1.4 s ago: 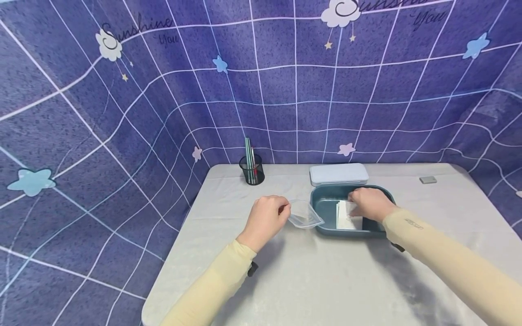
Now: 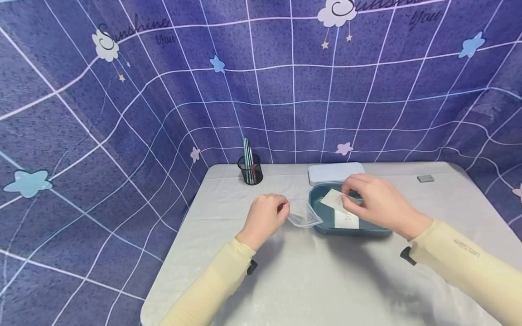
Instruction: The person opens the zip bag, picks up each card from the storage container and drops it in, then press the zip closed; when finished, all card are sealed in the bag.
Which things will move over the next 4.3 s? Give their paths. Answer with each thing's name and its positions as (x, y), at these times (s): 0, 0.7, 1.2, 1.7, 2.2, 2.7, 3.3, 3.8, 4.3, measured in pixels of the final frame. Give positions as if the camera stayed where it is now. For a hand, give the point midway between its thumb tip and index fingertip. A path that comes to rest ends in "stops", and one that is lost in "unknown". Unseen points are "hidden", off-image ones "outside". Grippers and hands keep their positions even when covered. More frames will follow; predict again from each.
white paper card: (336, 201) (309, 210) (302, 212) (298, 213) (296, 213) (297, 213) hidden hidden hidden
right hand: (339, 198) (317, 208) (307, 213) (298, 213) (299, 213) (299, 213) (301, 208) (325, 193) (341, 199)

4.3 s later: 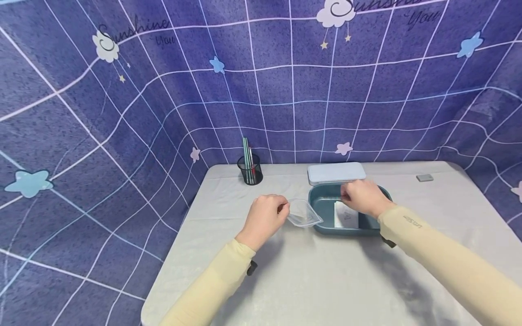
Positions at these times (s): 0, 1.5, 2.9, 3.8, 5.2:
white paper card: (347, 215) (346, 213) hidden (324, 199) (306, 209)
right hand: (340, 199) (345, 212) (342, 197) (317, 209) (300, 213)

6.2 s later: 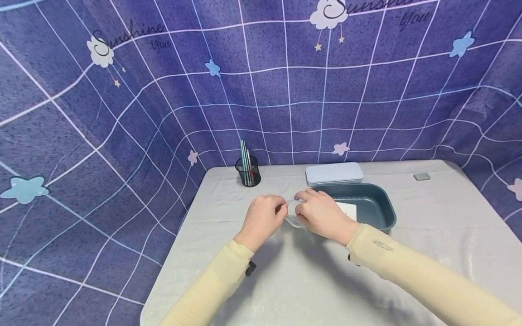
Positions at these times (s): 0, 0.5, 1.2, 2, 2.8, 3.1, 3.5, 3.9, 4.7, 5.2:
white paper card: (348, 211) (348, 211) (348, 211) (348, 211) (341, 213) (342, 213) (343, 211) (344, 209) (339, 205) (321, 193)
right hand: (296, 215) (301, 206) (332, 189) (340, 208) (340, 214) (339, 213) (340, 207) (342, 202) (340, 200) (332, 194)

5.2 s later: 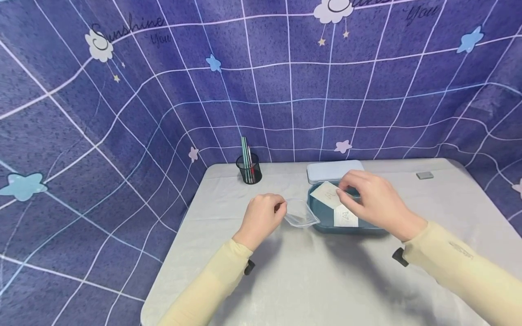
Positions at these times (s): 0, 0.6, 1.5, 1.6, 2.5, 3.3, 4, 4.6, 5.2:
white paper card: (328, 195) (307, 210) (299, 214) (299, 214) (296, 213) (294, 213) hidden hidden hidden
right hand: (335, 193) (315, 208) (305, 213) (305, 213) (298, 215) (295, 214) (320, 196) (344, 199) (340, 212)

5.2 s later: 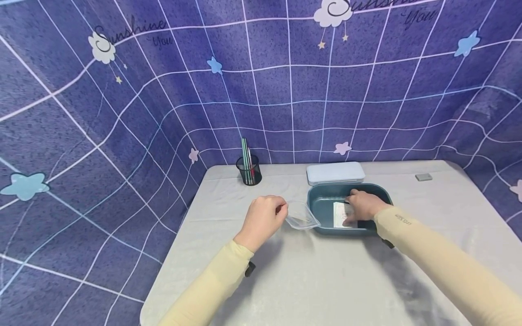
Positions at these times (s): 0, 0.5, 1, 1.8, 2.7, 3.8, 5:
white paper card: (344, 216) (345, 214) (346, 212) (348, 211) (349, 208) (313, 217) (297, 213)
right hand: (340, 213) (341, 215) (340, 208) (346, 207) (340, 201) (313, 216) (295, 215)

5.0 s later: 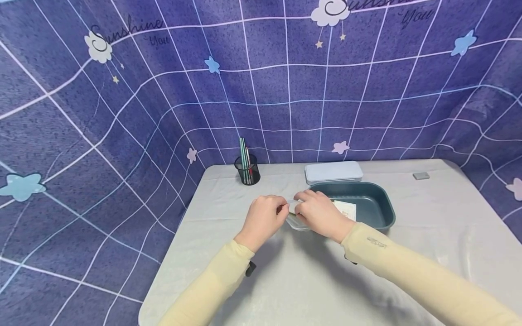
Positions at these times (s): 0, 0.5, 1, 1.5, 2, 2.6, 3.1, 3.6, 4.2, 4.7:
right hand: (294, 215) (293, 216) (298, 215) (312, 203) (332, 194) (343, 208) (340, 213) (339, 212) (343, 205) (344, 207)

